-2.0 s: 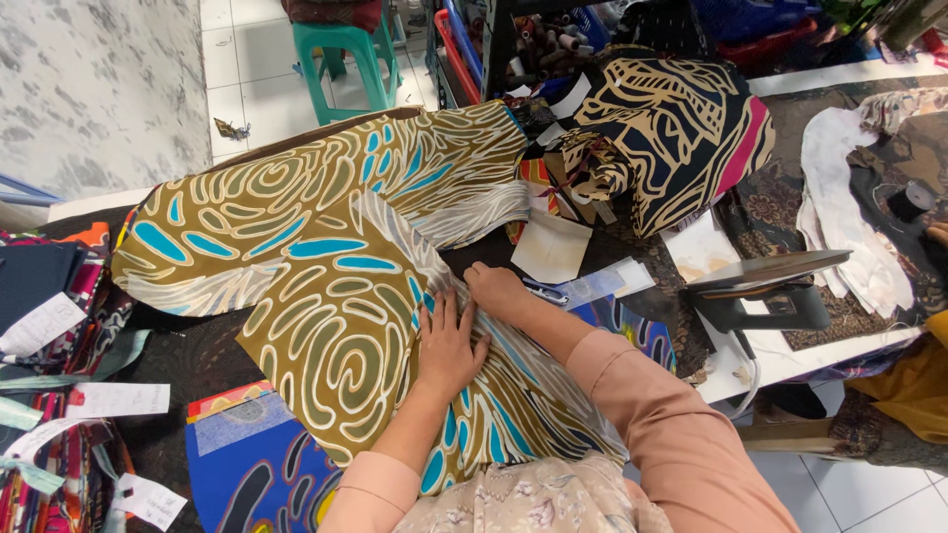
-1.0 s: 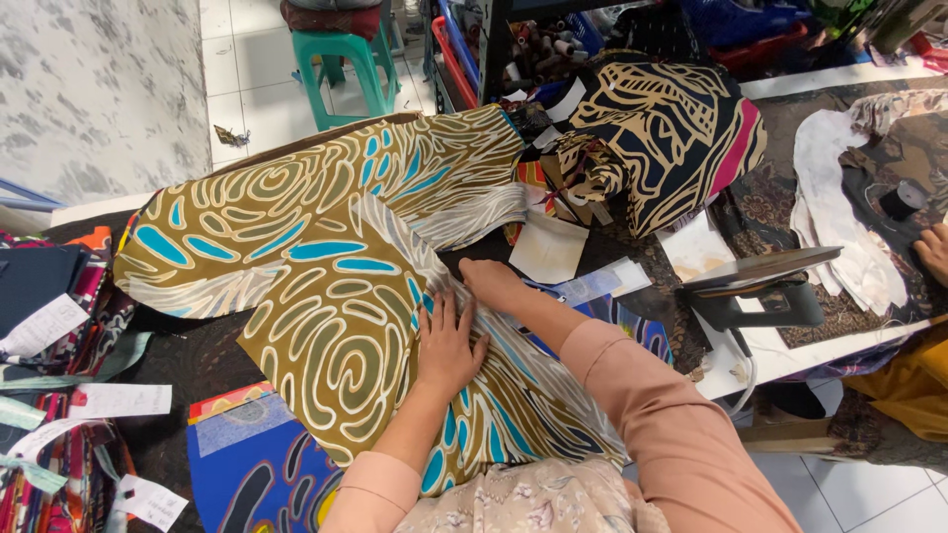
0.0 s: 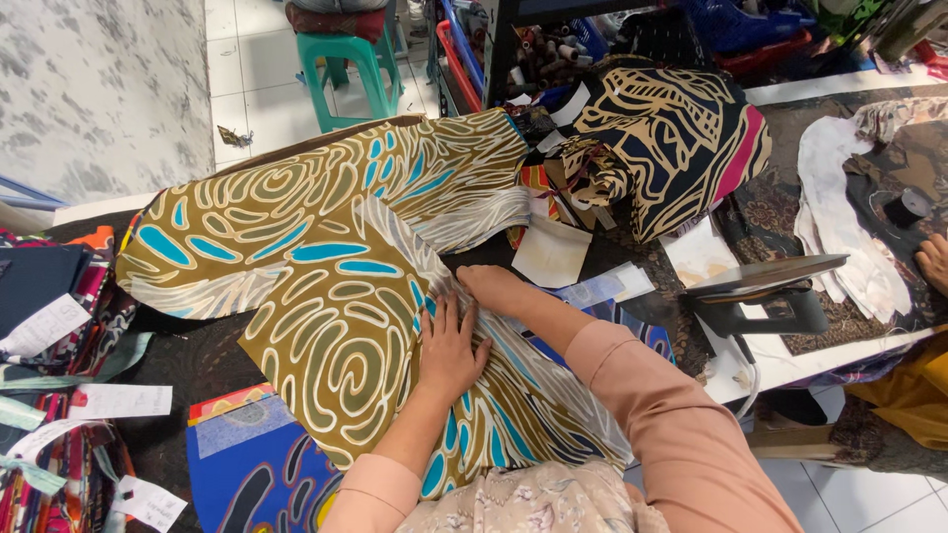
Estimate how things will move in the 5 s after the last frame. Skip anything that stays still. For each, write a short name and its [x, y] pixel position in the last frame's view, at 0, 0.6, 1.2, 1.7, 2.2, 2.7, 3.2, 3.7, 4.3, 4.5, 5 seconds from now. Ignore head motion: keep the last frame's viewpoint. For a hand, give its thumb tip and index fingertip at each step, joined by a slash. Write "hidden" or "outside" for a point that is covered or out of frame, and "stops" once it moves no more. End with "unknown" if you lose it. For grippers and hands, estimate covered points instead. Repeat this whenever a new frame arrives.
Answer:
small blue and silver thread snips: [546, 295] [546, 295] [546, 295] [546, 295] [546, 295] [546, 295] [528, 314] [509, 335] [510, 354] stops
left hand: [488, 340]/[470, 302] [488, 338]/[470, 302] [445, 378]/[434, 335] [451, 401]/[443, 390] [492, 356]/[467, 317] stops
right hand: [470, 291]/[467, 281] [472, 292]/[470, 280] [516, 354]/[523, 334] [541, 367]/[544, 359] [498, 338]/[501, 333] [492, 335]/[495, 329] [509, 308]/[513, 300] [525, 349]/[520, 331] [524, 365]/[519, 349] stops

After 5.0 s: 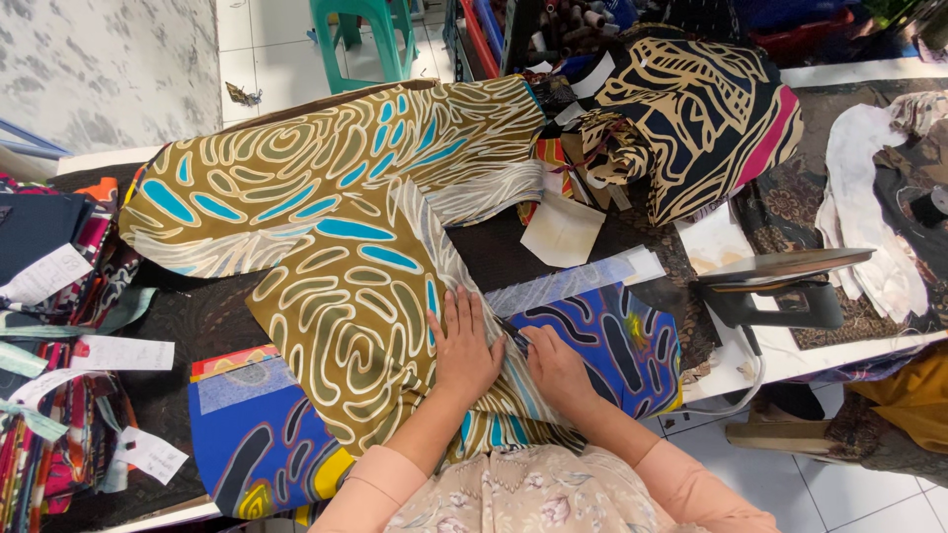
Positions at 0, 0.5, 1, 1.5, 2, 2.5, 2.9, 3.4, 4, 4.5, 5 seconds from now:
right hand: [530, 346]/[525, 328] [528, 344]/[524, 327] [528, 341]/[523, 324] [521, 343]/[519, 319] [523, 343]/[523, 322] [519, 346]/[522, 334] [512, 346]/[517, 343] [509, 335]/[513, 342] [509, 333]/[513, 338] [515, 328]/[512, 344] [509, 331]/[508, 345]

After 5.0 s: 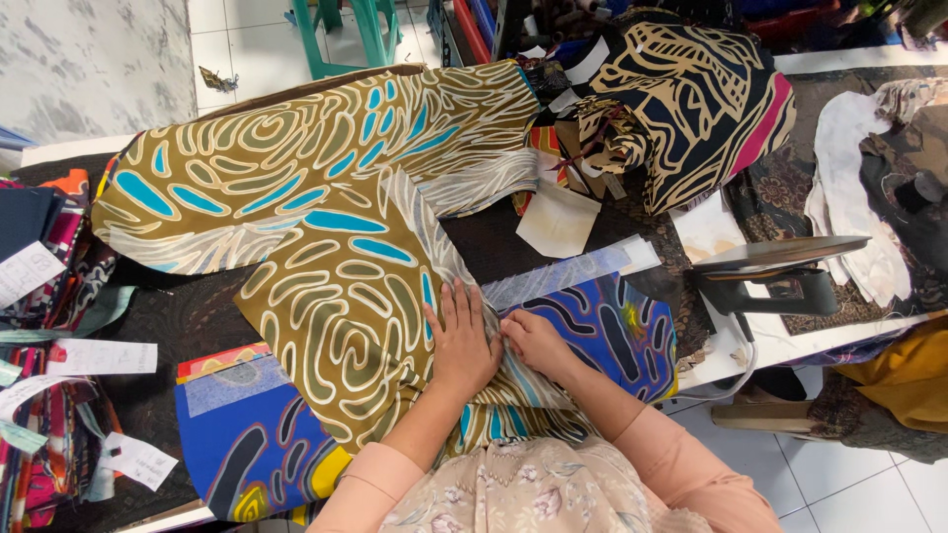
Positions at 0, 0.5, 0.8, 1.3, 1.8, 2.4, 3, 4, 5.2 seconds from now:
small blue and silver thread snips: hidden hidden hidden hidden hidden [519, 339] [562, 278] stops
right hand: [503, 322]/[502, 336] [502, 321]/[501, 334] [501, 320]/[501, 334] [502, 320]/[503, 332] [501, 319]/[503, 327] [511, 317]/[507, 333] [487, 306]/[488, 299] [493, 304]/[491, 293] [487, 314]/[477, 289]

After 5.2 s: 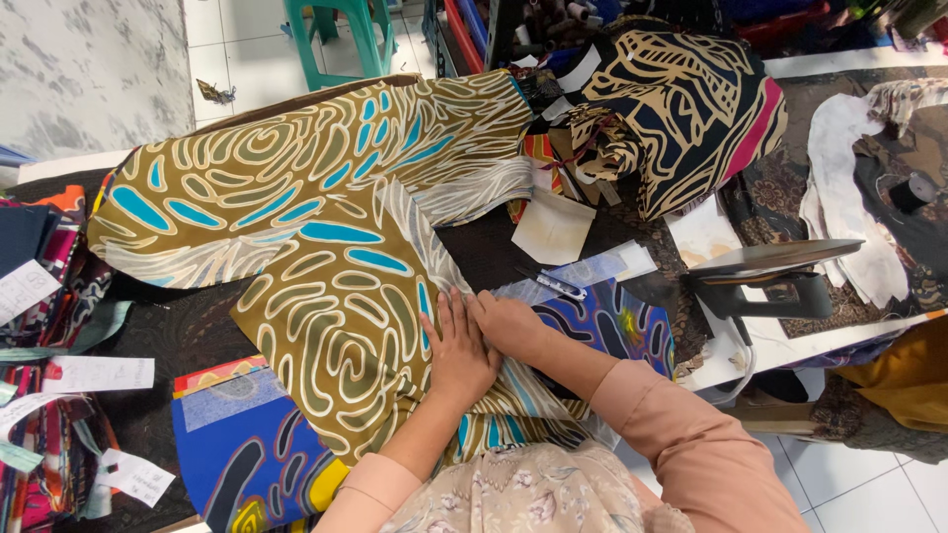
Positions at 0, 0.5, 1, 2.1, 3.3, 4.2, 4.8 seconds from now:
small blue and silver thread snips: [558, 286] [558, 286] [558, 286] [558, 286] [544, 270] [494, 310] [492, 310]
right hand: [485, 323]/[473, 298] [488, 306]/[490, 299] [484, 305]/[486, 300] [478, 298]/[482, 295] [545, 276]/[546, 265] [506, 321]/[499, 308] [506, 321]/[500, 307]

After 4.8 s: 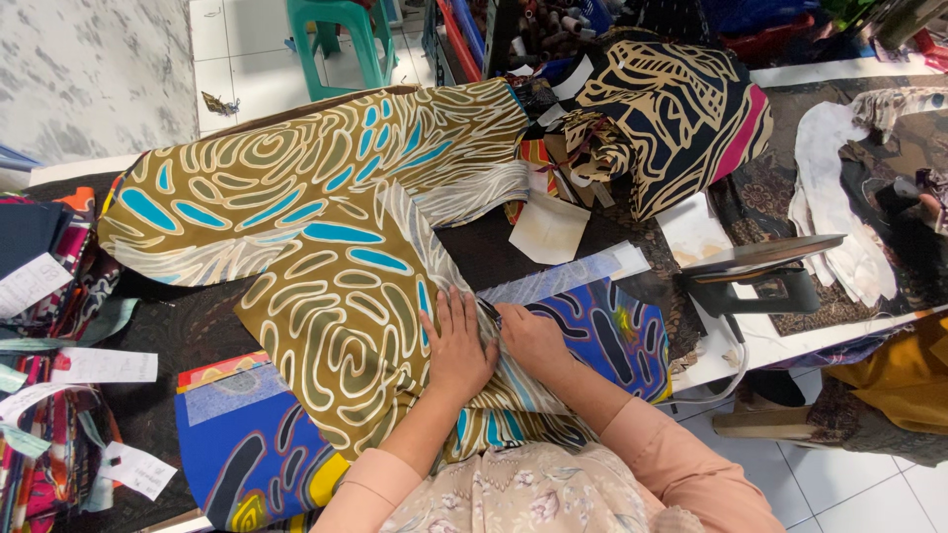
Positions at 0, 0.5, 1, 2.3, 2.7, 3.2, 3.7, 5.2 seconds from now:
small blue and silver thread snips: [492, 309] [493, 309] [491, 310] [492, 310] [491, 309] [541, 278] [541, 278] [526, 270]
left hand: [495, 341]/[464, 295] [500, 344]/[469, 299] [498, 348]/[483, 315] [499, 348]/[483, 317] [498, 348]/[484, 319] [501, 348]/[479, 314] [499, 346]/[478, 317] [497, 344]/[475, 303]
right hand: [505, 321]/[499, 307] [505, 323]/[499, 306] [504, 322]/[499, 307] [506, 319]/[501, 306] [504, 318]/[500, 306] [491, 304]/[496, 287] [479, 300]/[482, 290] [522, 282]/[525, 264]

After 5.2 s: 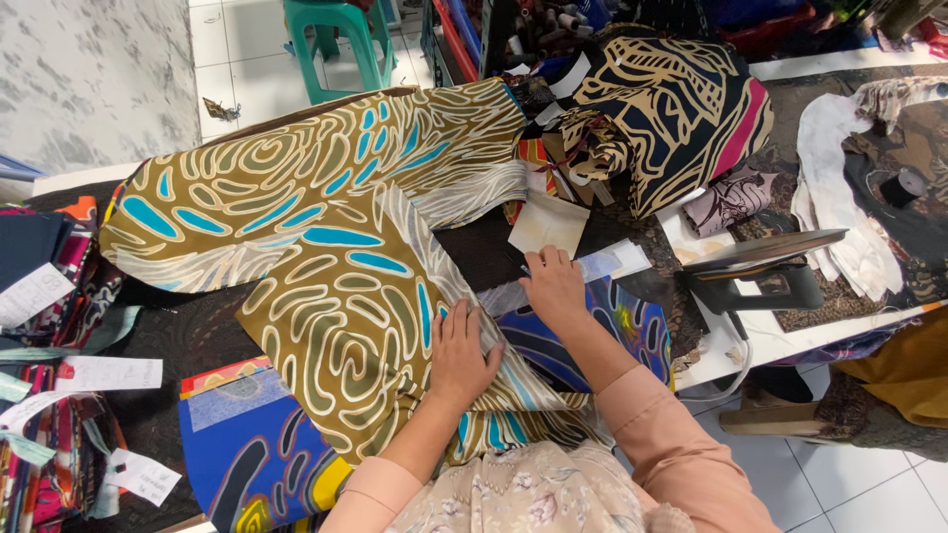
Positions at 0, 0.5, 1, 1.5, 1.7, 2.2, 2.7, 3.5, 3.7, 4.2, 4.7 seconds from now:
small blue and silver thread snips: [527, 271] [492, 304] stops
right hand: [524, 283]/[527, 265] [507, 313]/[498, 289] [508, 324]/[494, 305] [508, 326]/[496, 305] [507, 325]/[496, 305] [507, 326]/[497, 305] [507, 325]/[496, 302] [508, 318]/[500, 298] [507, 318]/[500, 298] [499, 321]/[504, 311] [494, 317]/[498, 312]

